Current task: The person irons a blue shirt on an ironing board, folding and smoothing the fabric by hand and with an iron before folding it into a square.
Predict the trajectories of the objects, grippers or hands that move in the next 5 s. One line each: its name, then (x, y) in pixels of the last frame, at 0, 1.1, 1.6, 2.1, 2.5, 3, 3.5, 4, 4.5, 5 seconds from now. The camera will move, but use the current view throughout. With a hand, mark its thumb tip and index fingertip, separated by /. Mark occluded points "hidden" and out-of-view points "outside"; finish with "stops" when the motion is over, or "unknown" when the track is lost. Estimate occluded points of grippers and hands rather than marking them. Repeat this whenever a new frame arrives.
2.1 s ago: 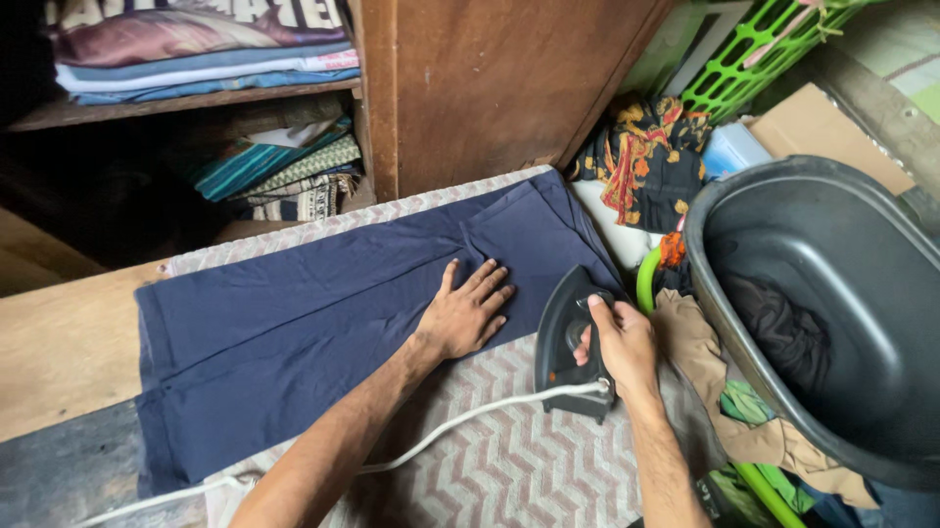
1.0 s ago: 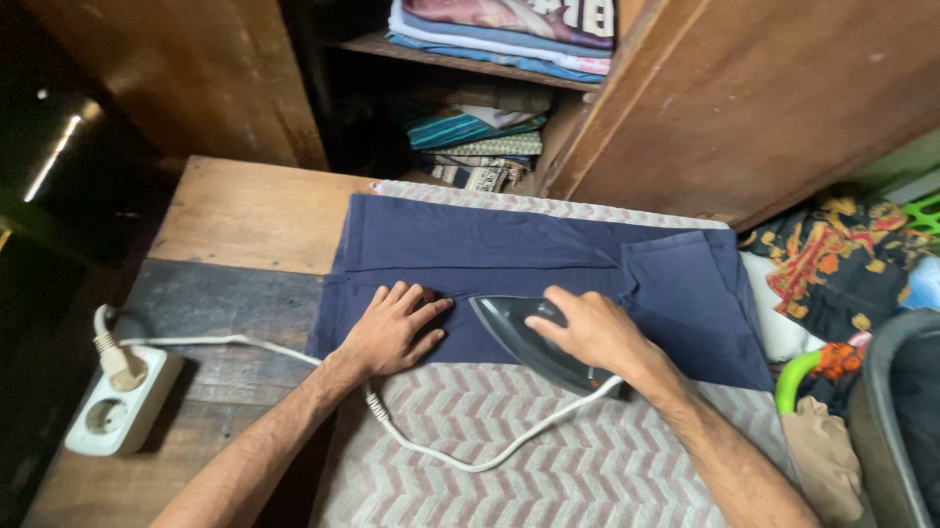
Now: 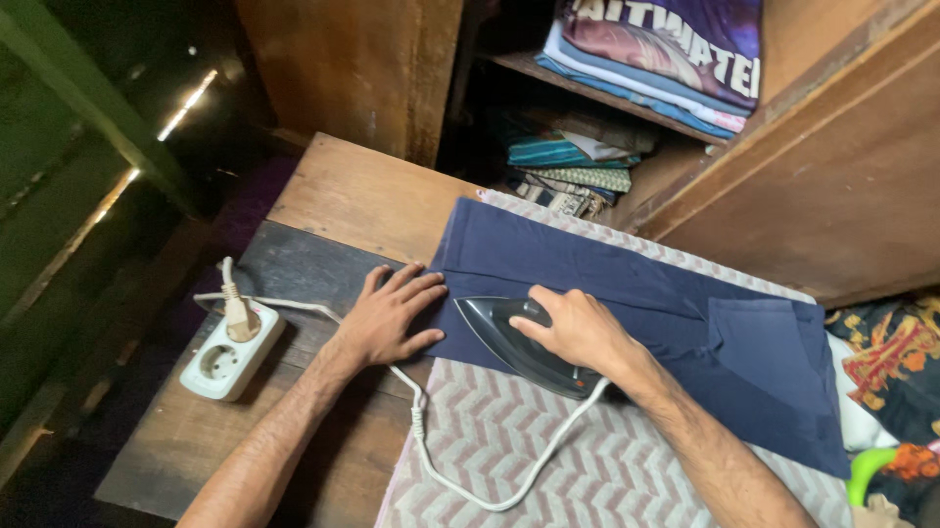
black corded iron: (526, 343) (380, 175) (384, 127) (383, 136) (381, 150) (371, 173) (364, 193) stops
navy blue shirt: (639, 326) (639, 326) (639, 326) (639, 326) (639, 326) (639, 326) (639, 326) (638, 304) (646, 313) (673, 334)
left hand: (440, 334)/(439, 286) (335, 241)/(332, 244) (341, 246)/(330, 222) (337, 247)/(328, 243) (339, 252)/(329, 254) (357, 259)/(345, 254) (441, 302)/(408, 290) (441, 299)/(421, 284) (471, 291)/(442, 257) (612, 333)/(589, 283)
right hand: (515, 324)/(535, 307) (398, 170)/(394, 145) (352, 176)/(361, 141) (346, 206)/(353, 181) (343, 217)/(350, 197) (351, 234)/(354, 208) (467, 215)/(459, 189) (469, 216)/(458, 197) (499, 209)/(497, 195) (601, 227)/(589, 216)

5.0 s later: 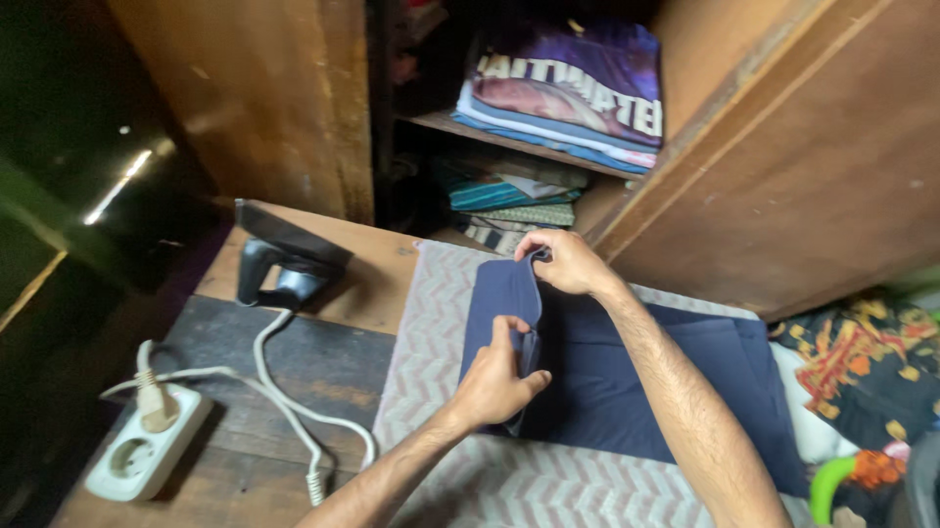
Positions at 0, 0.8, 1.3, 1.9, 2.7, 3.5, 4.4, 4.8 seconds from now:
navy blue shirt: (609, 367) (652, 378) (653, 373) (651, 373) (648, 377) (657, 373) stops
left hand: (543, 375)/(518, 325) (640, 413)/(624, 360) (564, 413)/(557, 398) (505, 429)/(503, 417) (535, 276)/(533, 259) (555, 336)/(556, 309) (548, 422)/(553, 367) (548, 406)/(545, 365)
right hand: (530, 267)/(518, 257) (633, 304)/(615, 296) (635, 373)/(633, 364) (627, 432)/(635, 415) (618, 291)/(623, 291) (593, 317)/(592, 302) (565, 397)/(565, 362) (565, 373)/(563, 349)

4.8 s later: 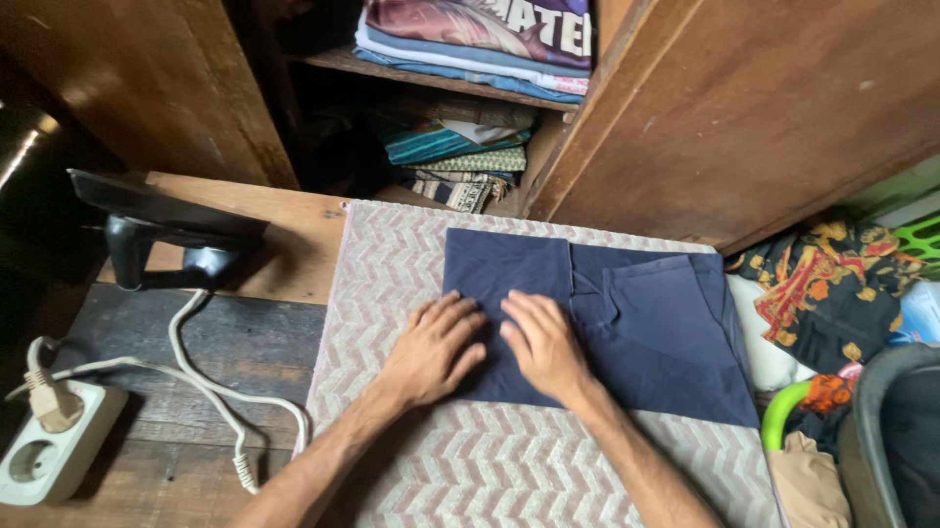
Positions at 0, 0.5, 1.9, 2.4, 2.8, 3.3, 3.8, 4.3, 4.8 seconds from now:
black corded iron: (173, 235) (173, 235) (173, 235) (173, 235) (173, 235) (173, 235) (181, 195) (330, 240) (474, 338)
left hand: (486, 363)/(484, 322) (447, 276)/(429, 284) (497, 393)/(490, 326) (455, 396)/(460, 361) (315, 351)/(314, 341) (195, 323)/(176, 314) (178, 316)/(137, 291) (244, 345)/(243, 321) (431, 404)/(421, 408)
right hand: (502, 329)/(502, 304) (442, 227)/(451, 228) (498, 321)/(506, 288) (504, 347)/(509, 314) (397, 326)/(395, 297) (169, 292)/(165, 258) (151, 264)/(151, 242) (302, 243)/(306, 230) (464, 298)/(478, 319)

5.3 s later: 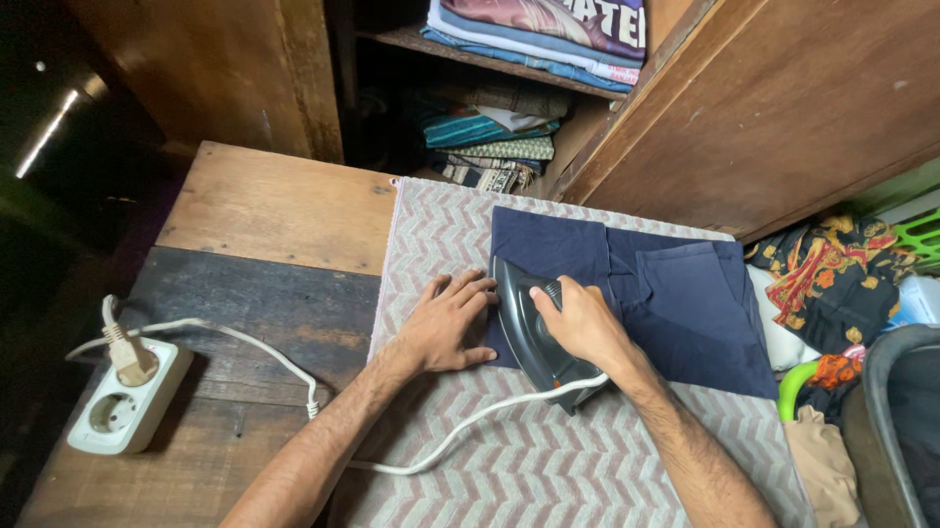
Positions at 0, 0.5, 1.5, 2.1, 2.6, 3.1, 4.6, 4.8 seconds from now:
black corded iron: (543, 331) (585, 351) (628, 393) (625, 375) (609, 351) (653, 356) (571, 333) (563, 336)
left hand: (491, 357)/(491, 301) (497, 360)/(504, 296) (551, 355)/(562, 305) (558, 272)/(578, 262) (574, 271)/(595, 256) (582, 277)/(594, 255) (531, 283)/(552, 270) (532, 292)/(553, 275)
right hand: (533, 290)/(556, 303) (586, 307)/(607, 315) (637, 350)/(659, 356) (630, 332)/(646, 344) (617, 312)/(639, 312) (659, 315)/(683, 323) (573, 334)/(586, 324) (557, 340)/(576, 329)

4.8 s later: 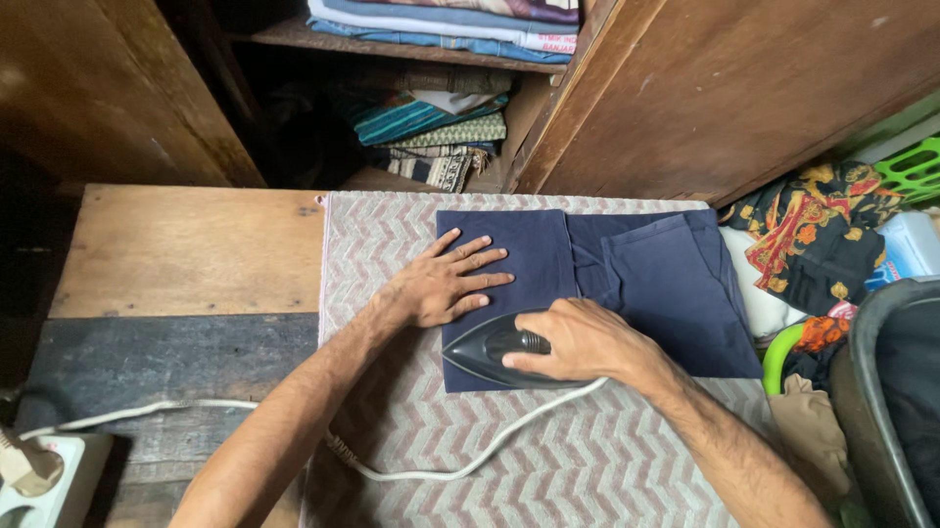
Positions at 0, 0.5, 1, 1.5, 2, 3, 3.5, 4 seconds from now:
black corded iron: (520, 352) (542, 388) (516, 371) (548, 389) (514, 303) (518, 271) (504, 264) (541, 266)
left hand: (486, 303)/(508, 280) (485, 301)/(505, 277) (434, 340)/(452, 316) (439, 359)/(435, 341) (453, 327)/(442, 268) (436, 208)/(433, 207) (434, 209)/(429, 205) (452, 258)/(442, 221)
right hand: (511, 361)/(534, 343) (536, 416)/(548, 381) (506, 382)/(523, 355) (534, 389)/(552, 369) (498, 281)/(522, 265) (499, 242)/(524, 234) (486, 232)/(514, 210) (525, 224)/(557, 212)

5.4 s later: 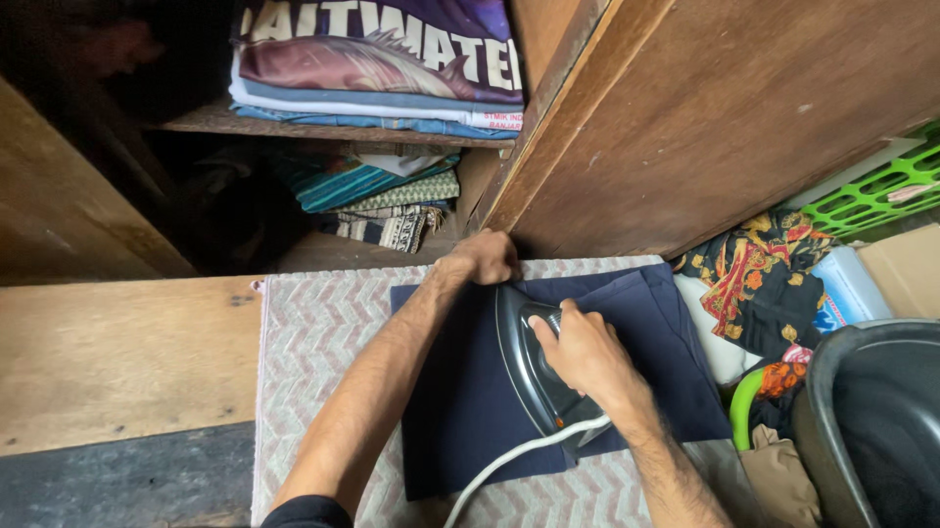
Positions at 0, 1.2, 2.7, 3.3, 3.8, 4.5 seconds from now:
black corded iron: (546, 359) (514, 340) (463, 377) (490, 347) (566, 363) (464, 431)
left hand: (511, 274)/(516, 270) (442, 288)/(437, 282) (415, 390)/(380, 309) (412, 404)/(396, 313) (417, 398)/(400, 309) (388, 337)/(395, 305)
right hand: (535, 318)/(566, 322) (498, 299)/(528, 285) (441, 344)/(471, 319) (473, 302)/(506, 286) (549, 316)/(580, 330) (435, 406)/(464, 396)

